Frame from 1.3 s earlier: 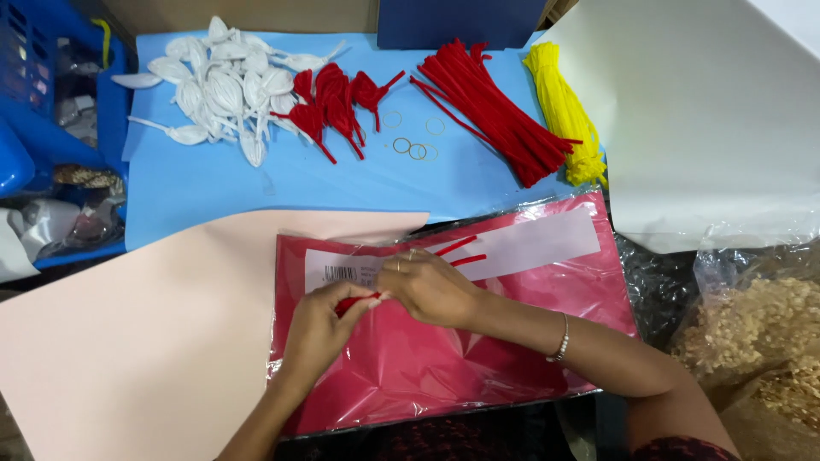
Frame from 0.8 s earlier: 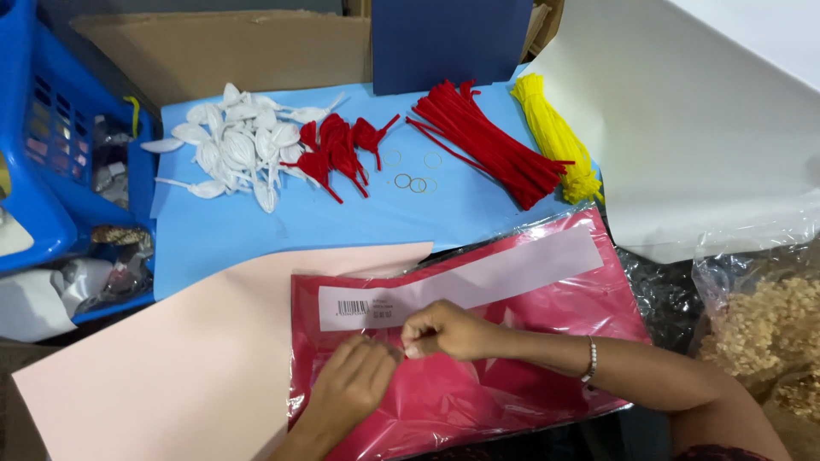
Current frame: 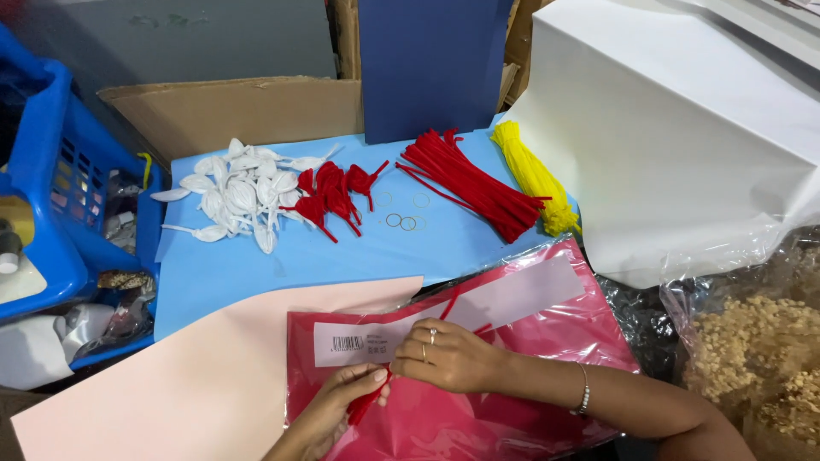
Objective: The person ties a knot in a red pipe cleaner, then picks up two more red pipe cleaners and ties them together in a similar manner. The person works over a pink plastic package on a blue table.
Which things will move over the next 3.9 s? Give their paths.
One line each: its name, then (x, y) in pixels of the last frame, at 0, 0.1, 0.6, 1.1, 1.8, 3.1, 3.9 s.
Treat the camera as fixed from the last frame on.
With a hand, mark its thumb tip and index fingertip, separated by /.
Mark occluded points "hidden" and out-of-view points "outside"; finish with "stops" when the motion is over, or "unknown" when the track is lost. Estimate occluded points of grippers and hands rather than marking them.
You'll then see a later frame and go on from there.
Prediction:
small bunch of red pipe cleaners twisted together: (384, 378) (386, 376) (383, 372) (401, 376) (407, 294) (414, 317) (412, 326)
left hand: (386, 374)/(391, 386) (386, 373)/(394, 381) (395, 375)/(384, 374) (372, 370)/(384, 380) (384, 331)/(388, 302) (408, 316)/(398, 301) (407, 327)/(401, 318)
right hand: (398, 360)/(395, 364) (400, 356)/(393, 359) (409, 366)/(394, 363) (405, 372)/(411, 377) (403, 300)/(409, 306) (414, 330)/(420, 336) (412, 343)/(411, 336)

